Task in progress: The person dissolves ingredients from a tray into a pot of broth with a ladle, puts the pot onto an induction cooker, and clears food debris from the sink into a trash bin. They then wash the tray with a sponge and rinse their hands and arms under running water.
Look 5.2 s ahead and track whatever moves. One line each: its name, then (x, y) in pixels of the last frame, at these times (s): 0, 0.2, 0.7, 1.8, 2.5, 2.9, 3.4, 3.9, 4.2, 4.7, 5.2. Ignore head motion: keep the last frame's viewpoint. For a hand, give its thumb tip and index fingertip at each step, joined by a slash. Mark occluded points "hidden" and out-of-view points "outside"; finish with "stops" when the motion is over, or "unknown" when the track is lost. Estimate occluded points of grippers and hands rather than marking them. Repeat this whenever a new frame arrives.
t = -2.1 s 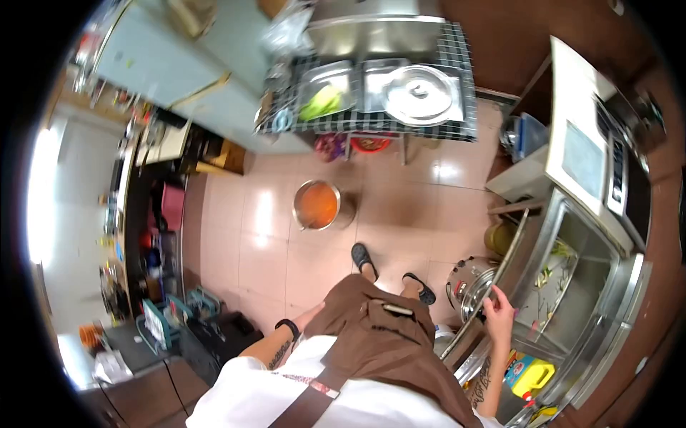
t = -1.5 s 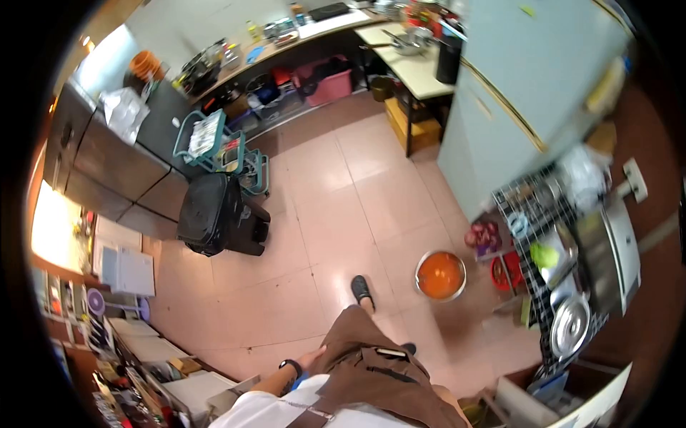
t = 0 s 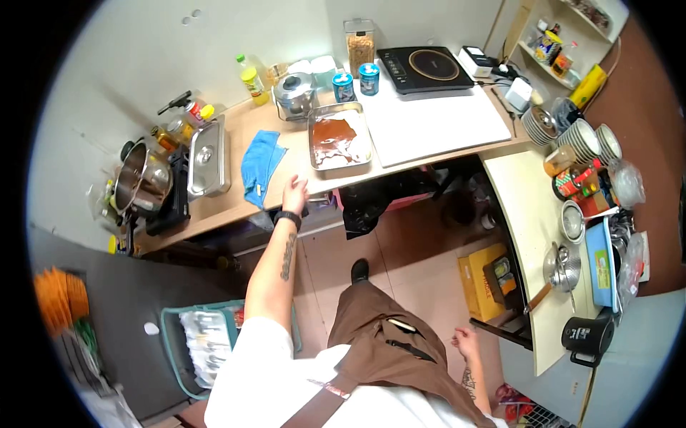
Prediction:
rectangular steel tray: (340, 136) (338, 126) (335, 115) outside outside outside outside outside stops
left hand: (307, 183)/(301, 178) (322, 170)/(320, 165) (326, 162)/(319, 158) (469, 400)/(479, 386) outside outside/(490, 426) outside/(488, 427) outside outside stops
right hand: (458, 332)/(457, 329) (438, 322)/(437, 319) (403, 241)/(405, 238) outside outside outside outside outside outside outside outside

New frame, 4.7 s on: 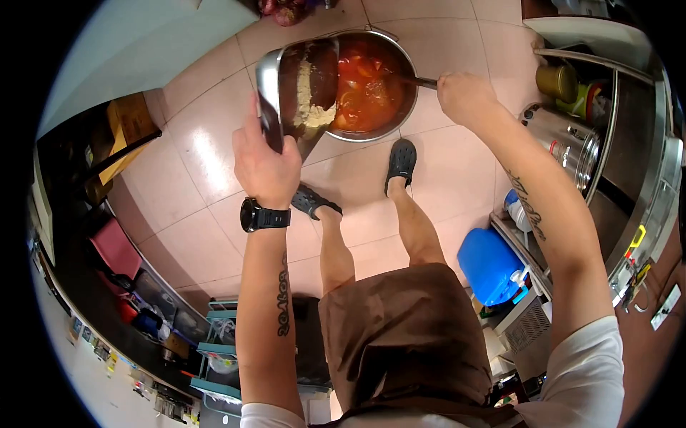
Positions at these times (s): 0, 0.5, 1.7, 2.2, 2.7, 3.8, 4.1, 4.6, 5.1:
rectangular steel tray: (297, 98) (282, 96) (308, 87) (309, 81) (327, 82) (304, 87) (291, 90) (326, 90) (293, 106)
long-handled steel ladle: (413, 80) (427, 85) (408, 82) (402, 86) (404, 98) (397, 98) (403, 79) (402, 92) (396, 102)
left hand: (281, 138)/(254, 93) (268, 138)/(235, 100) (290, 137)/(274, 92) (288, 139)/(275, 94) (284, 139)/(282, 96) (274, 139)/(264, 100) (269, 142)/(250, 107) (276, 143)/(280, 104) (276, 141)/(250, 129)
right hand: (447, 89)/(450, 94) (490, 113)/(491, 106) (435, 104)/(430, 98) (429, 106)/(428, 106) (423, 106)/(424, 106) (412, 111)/(413, 111) (426, 92)/(427, 93) (433, 102)/(437, 107) (414, 112)/(414, 114)

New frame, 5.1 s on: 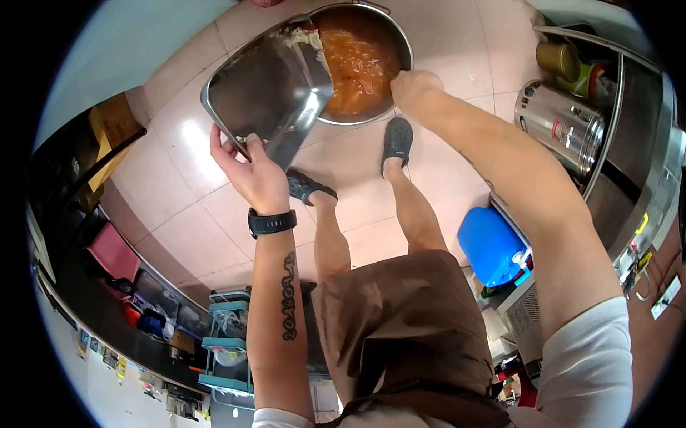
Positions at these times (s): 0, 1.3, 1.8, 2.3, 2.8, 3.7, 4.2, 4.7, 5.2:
rectangular steel tray: (268, 94) (253, 123) (253, 126) (251, 129) (250, 132) (256, 137) (261, 133) (265, 122) (270, 116)
long-handled steel ladle: (389, 81) (386, 70) (387, 75) (377, 78) (374, 72) (417, 64) (408, 113) (408, 119) (397, 104)
left hand: (251, 137)/(221, 126) (235, 174)/(209, 162) (233, 175)/(208, 163) (233, 177)/(209, 165) (234, 180)/(209, 167) (244, 187)/(209, 172) (241, 179)/(207, 167) (241, 155)/(210, 149) (245, 143)/(215, 138)
right hand: (410, 92)/(409, 94) (422, 74)/(424, 78) (417, 77)/(418, 80) (405, 79)/(406, 84) (400, 83)/(403, 87) (494, 159)/(509, 160) (455, 176)/(450, 195) (477, 220)/(471, 238) (466, 220)/(469, 222)

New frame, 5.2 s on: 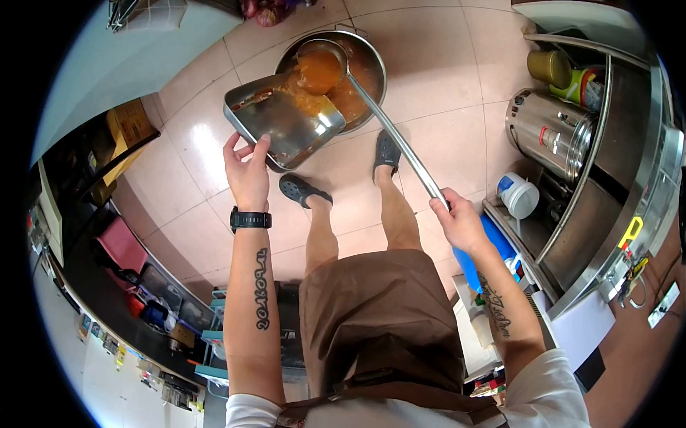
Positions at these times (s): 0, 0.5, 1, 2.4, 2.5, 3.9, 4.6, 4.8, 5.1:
rectangular steel tray: (284, 120) (284, 118) (285, 118) (290, 116) (291, 116) (319, 113) (303, 112) stops
long-handled steel ladle: (377, 112) (380, 103) (386, 126) (385, 123) (385, 123) (357, 141) (392, 102) (389, 115) (398, 120)
left hand: (265, 137)/(242, 134) (270, 138)/(242, 135) (268, 138)/(243, 134) (274, 136)/(247, 133) (274, 136)/(247, 133) (288, 120)/(264, 112) (281, 122)/(245, 112) stops
right hand: (434, 201)/(438, 205) (426, 176)/(436, 178) (434, 201)/(431, 215) (422, 181)/(415, 196) (425, 186)/(418, 200) (426, 238)/(429, 234) (436, 177)/(445, 173) (424, 173)/(425, 182) (441, 193)/(435, 204)

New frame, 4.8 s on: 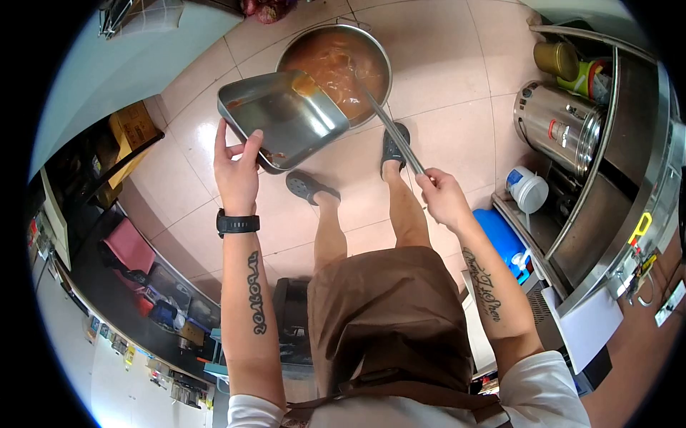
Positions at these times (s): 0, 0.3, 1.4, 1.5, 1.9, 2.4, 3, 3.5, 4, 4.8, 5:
rectangular steel tray: (283, 119) (284, 119) (286, 114) (286, 115) (290, 114) (293, 115) (294, 114) (302, 120) (322, 111) (313, 109) (309, 110)
long-handled steel ladle: (383, 114) (392, 120) (386, 109) (386, 121) (394, 125) (365, 129) (392, 98) (397, 122) (373, 133) (393, 121) (404, 105)
left hand: (260, 134)/(226, 124) (261, 133)/(228, 124) (263, 128)/(231, 119) (263, 129)/(231, 119) (265, 127)/(234, 118) (269, 123)/(239, 117) (265, 126)/(236, 120) (263, 125)/(244, 116) (272, 106)/(266, 99) (269, 113)/(256, 102) (264, 117)/(250, 103)
right hand: (421, 177)/(423, 185) (439, 199)/(433, 210) (427, 179)/(431, 182) (423, 179)/(420, 189) (440, 207)/(434, 217) (431, 225)/(433, 220) (437, 181)/(446, 177) (444, 192)/(435, 204) (435, 221)/(430, 225) (452, 214)/(459, 205) (451, 193)/(460, 188)

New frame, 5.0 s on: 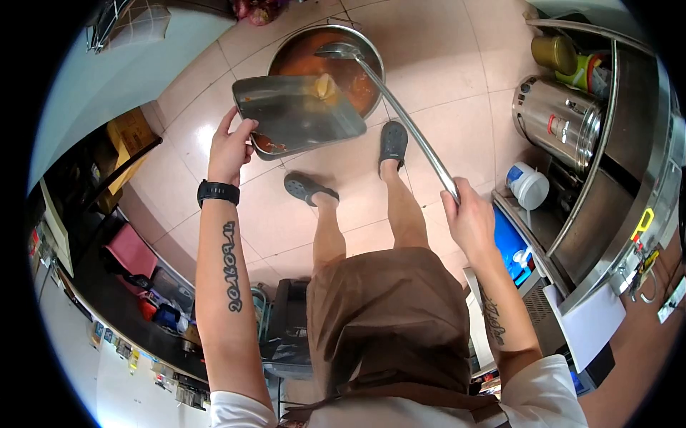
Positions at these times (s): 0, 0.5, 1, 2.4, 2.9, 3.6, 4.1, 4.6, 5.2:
rectangular steel tray: (298, 113) (271, 111) (276, 113) (277, 94) (284, 83) (278, 88) (272, 101) (269, 111) (273, 102)
long-handled steel ladle: (394, 105) (388, 110) (385, 110) (382, 146) (357, 151) (356, 161) (399, 122) (379, 128) (381, 157)
left hand: (253, 123)/(239, 109) (250, 147)/(234, 136) (256, 148)/(222, 130) (256, 134)/(235, 130) (257, 123)/(236, 116) (256, 125)/(236, 118) (257, 140)/(233, 133) (253, 152)/(229, 145) (260, 141)/(236, 135)
right hand: (445, 195)/(455, 188) (424, 181)/(430, 181) (422, 177)/(426, 179) (438, 232)/(430, 244) (429, 254)/(425, 258) (429, 264)/(434, 258) (450, 222)/(457, 212) (408, 186)/(405, 188) (437, 237)/(424, 245)

